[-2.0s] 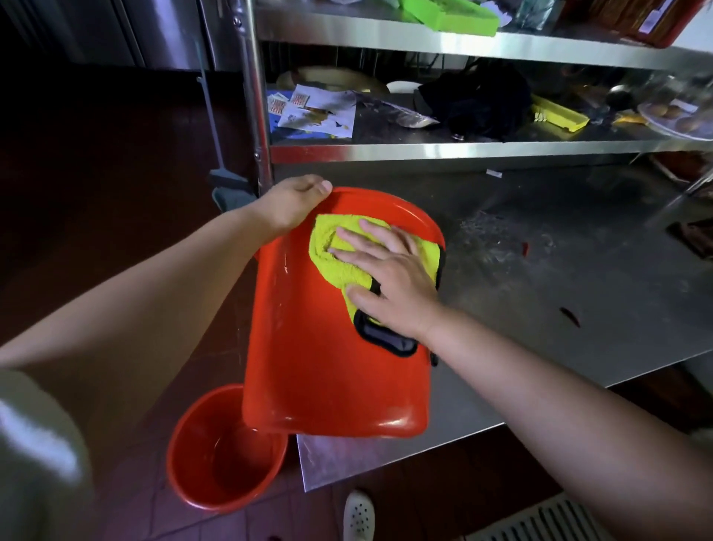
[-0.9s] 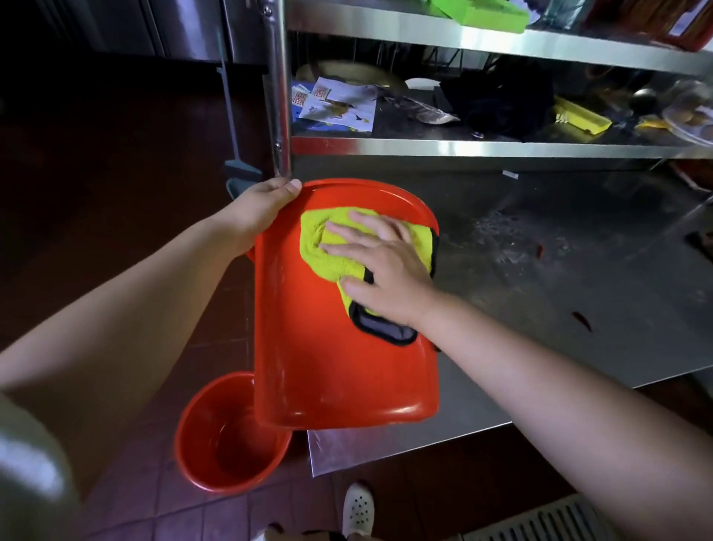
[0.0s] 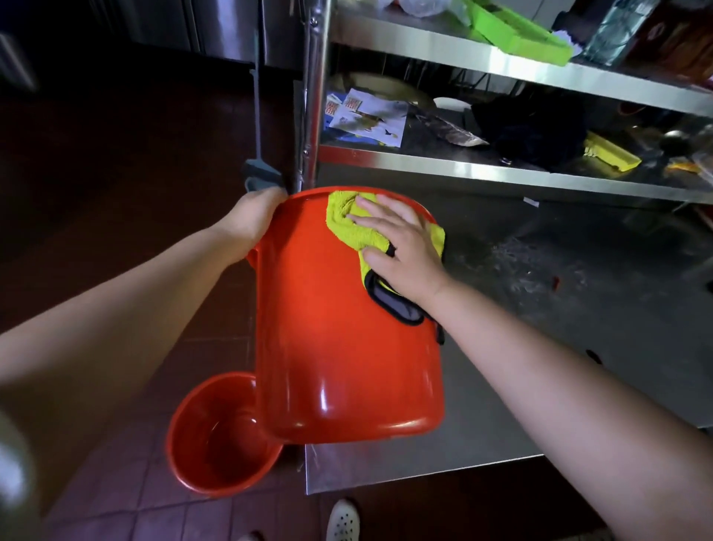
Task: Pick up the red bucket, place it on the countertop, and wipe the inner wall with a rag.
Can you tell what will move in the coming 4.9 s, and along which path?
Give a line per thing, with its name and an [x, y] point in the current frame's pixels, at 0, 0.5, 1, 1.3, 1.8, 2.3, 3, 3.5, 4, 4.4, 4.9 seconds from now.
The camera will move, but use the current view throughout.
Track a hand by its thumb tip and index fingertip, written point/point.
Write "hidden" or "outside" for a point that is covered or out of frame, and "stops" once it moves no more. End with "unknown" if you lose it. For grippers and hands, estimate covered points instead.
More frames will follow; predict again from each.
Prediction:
red plastic bucket: [348, 316] [332, 313] [369, 326] [356, 323] [354, 323] [359, 320] [360, 321] [363, 318] [362, 321] [356, 318] [353, 326]
yellow rag with black edging: [384, 245] [357, 383] [404, 257] [383, 359] [377, 263] [383, 334] [378, 244] [381, 394] [398, 249] [376, 372] [395, 261]
left hand: [287, 192]/[293, 211] [355, 183]/[338, 188] [367, 194]/[357, 207] [336, 202]/[334, 215] [319, 194]/[324, 200] [371, 192]/[358, 197] [320, 194]/[319, 216] [319, 201]/[323, 221] [301, 202]/[308, 218] [376, 196]/[353, 194] [353, 192]/[343, 197]
right hand: [365, 246]/[346, 218] [348, 431]/[313, 398] [386, 259]/[367, 232] [366, 402]/[337, 370] [363, 271]/[343, 247] [368, 364]/[339, 336] [358, 247]/[339, 224] [374, 444]/[336, 411] [381, 251]/[363, 223] [365, 413]/[330, 379] [384, 267]/[364, 241]

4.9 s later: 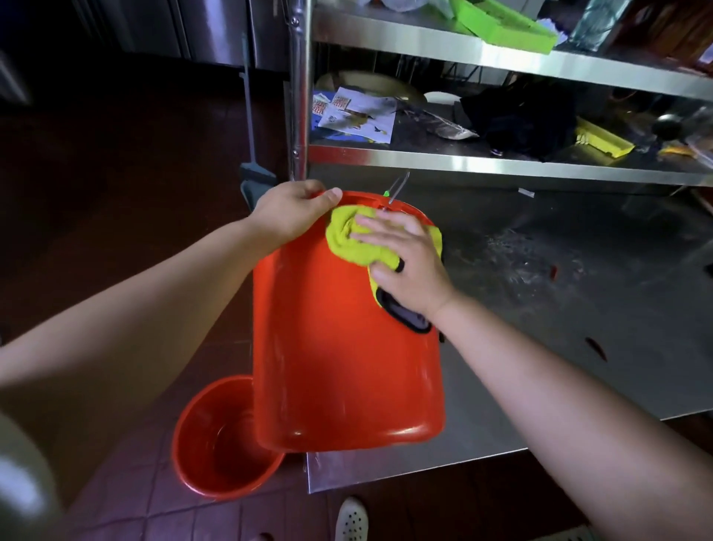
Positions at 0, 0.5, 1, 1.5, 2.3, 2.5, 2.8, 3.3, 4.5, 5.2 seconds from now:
red plastic bucket: [346, 323] [329, 316] [346, 322] [372, 327] [356, 325] [349, 325] [339, 323] [341, 321] [335, 322] [332, 326]
yellow rag with black edging: [384, 257] [349, 385] [380, 249] [390, 289] [386, 236] [372, 277] [371, 364] [366, 233] [374, 295] [366, 284]
left hand: [340, 190]/[331, 196] [292, 194]/[294, 213] [297, 194]/[297, 210] [398, 190]/[395, 169] [350, 176]/[348, 176] [336, 188]/[330, 183] [320, 191]/[318, 188] [302, 192]/[302, 192] [305, 195]/[306, 209] [344, 193]/[329, 200]
right hand: [373, 264]/[352, 238] [343, 429]/[304, 400] [374, 257]/[351, 234] [372, 322]/[347, 297] [365, 247]/[356, 222] [358, 299]/[333, 273] [369, 402]/[331, 380] [354, 239]/[332, 215] [361, 316]/[337, 286] [354, 300]/[331, 272]

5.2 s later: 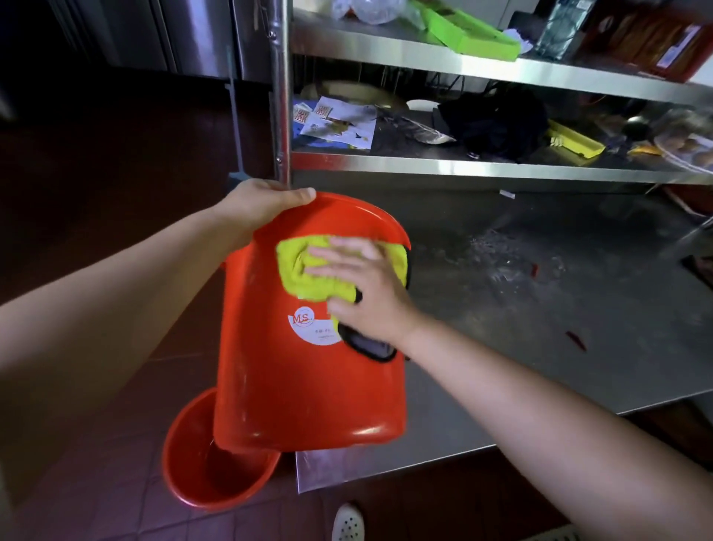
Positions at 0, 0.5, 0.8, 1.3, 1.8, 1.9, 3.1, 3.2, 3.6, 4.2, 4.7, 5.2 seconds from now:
red plastic bucket: [314, 323] [324, 321] [320, 316] [311, 324] [309, 324] [312, 326] [330, 315] [327, 317] [324, 319] [317, 323] stops
yellow rag with black edging: [343, 281] [360, 344] [339, 376] [342, 253] [345, 375] [343, 341] [350, 360] [348, 316] [351, 243] [353, 328] [350, 261] [348, 380]
left hand: [320, 195]/[307, 202] [302, 201]/[304, 207] [330, 190]/[322, 197] [271, 196]/[272, 213] [271, 198]/[275, 214] [277, 198]/[279, 214] [318, 189]/[316, 199] [309, 191]/[306, 202] [292, 195]/[295, 195] [273, 201]/[283, 214] [263, 201]/[272, 214] [311, 196]/[302, 205]
right hand: [332, 296]/[309, 270] [354, 369]/[325, 339] [337, 413]/[305, 391] [328, 262]/[310, 236] [351, 403]/[315, 386] [345, 363]/[314, 346] [357, 394]/[322, 380] [351, 343]/[319, 332] [344, 256]/[319, 235] [357, 349]/[323, 331] [346, 273]/[320, 251] [356, 415]/[315, 399]

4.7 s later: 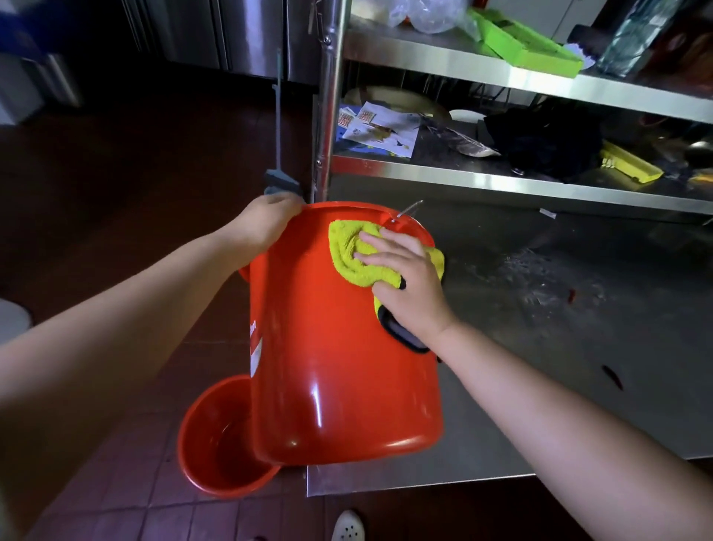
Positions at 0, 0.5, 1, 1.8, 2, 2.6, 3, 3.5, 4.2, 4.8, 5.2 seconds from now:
red plastic bucket: [343, 332] [342, 334] [358, 337] [354, 340] [355, 336] [374, 330] [373, 332] [369, 324] [378, 313] [368, 301] [294, 291]
yellow rag with black edging: [384, 271] [372, 393] [409, 284] [397, 263] [416, 263] [385, 366] [458, 343] [488, 396] [412, 402] [472, 318] [321, 226]
left hand: [303, 204]/[311, 217] [351, 202]/[341, 210] [359, 203]/[351, 213] [319, 235]/[312, 232] [314, 248]/[309, 232] [361, 251]/[349, 240] [373, 248]/[362, 234] [387, 245]/[366, 234] [332, 262]/[339, 237] [321, 256]/[321, 236] [235, 215]/[229, 199]
right hand: [379, 283]/[355, 259] [377, 431]/[338, 408] [404, 296]/[383, 269] [391, 266]/[370, 239] [410, 260]/[401, 231] [336, 399]/[329, 352] [427, 324]/[435, 292] [452, 361]/[471, 332] [357, 425]/[368, 371] [460, 279]/[460, 275] [289, 224]/[289, 192]

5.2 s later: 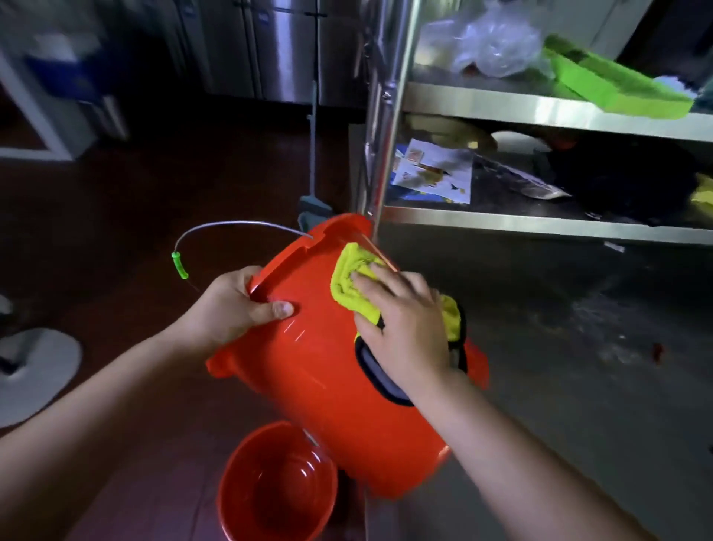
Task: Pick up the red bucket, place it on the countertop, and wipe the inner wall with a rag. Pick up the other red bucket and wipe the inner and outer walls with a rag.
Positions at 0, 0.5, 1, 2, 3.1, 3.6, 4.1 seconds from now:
red plastic bucket: [345, 357] [197, 390] [229, 360] [234, 380] [235, 367] stops
red plastic bucket: [277, 486] [277, 486] [277, 486] [277, 486] [221, 423] [239, 439] [440, 515]
yellow rag with black edging: [392, 316] [266, 347] [283, 409] [289, 434] [238, 430] [295, 502] outside
left hand: [298, 308]/[288, 285] [163, 312]/[172, 299] [221, 350]/[221, 346] [231, 423]/[233, 410] [163, 375]/[149, 373] [115, 344]/[94, 361] [328, 400]/[304, 413]
right hand: [356, 314]/[354, 276] [249, 345]/[251, 315] [274, 404]/[282, 384] [284, 429]/[290, 416] [222, 424]/[231, 393] [246, 507]/[248, 443] outside/[392, 493]

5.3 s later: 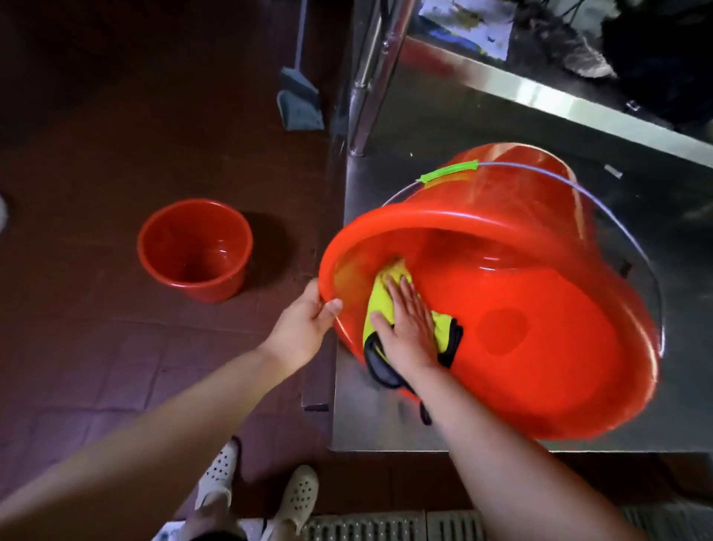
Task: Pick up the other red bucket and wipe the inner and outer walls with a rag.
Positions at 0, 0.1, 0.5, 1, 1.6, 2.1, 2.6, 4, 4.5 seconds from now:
red plastic bucket: [490, 301] [489, 291] [480, 273] [482, 291] [481, 276] [479, 288] [474, 278] [478, 291] [463, 270]
yellow rag with black edging: [403, 326] [411, 304] [438, 274] [379, 332] [434, 274] [381, 320] [435, 277] [378, 337] [418, 290]
left hand: [342, 300]/[341, 289] [333, 278]/[328, 274] [330, 301]/[328, 284] [326, 308]/[327, 302] [324, 311]/[329, 300] [317, 311]/[321, 301] [323, 308]/[324, 290] [321, 320]/[324, 314] [305, 274]/[312, 264]
right hand: [374, 311]/[388, 276] [383, 288]/[397, 256] [404, 256]/[421, 233] [346, 331]/[362, 287] [401, 255]/[421, 237] [351, 315]/[366, 274] [400, 258]/[416, 242] [342, 340]/[357, 294] [386, 273]/[402, 245]

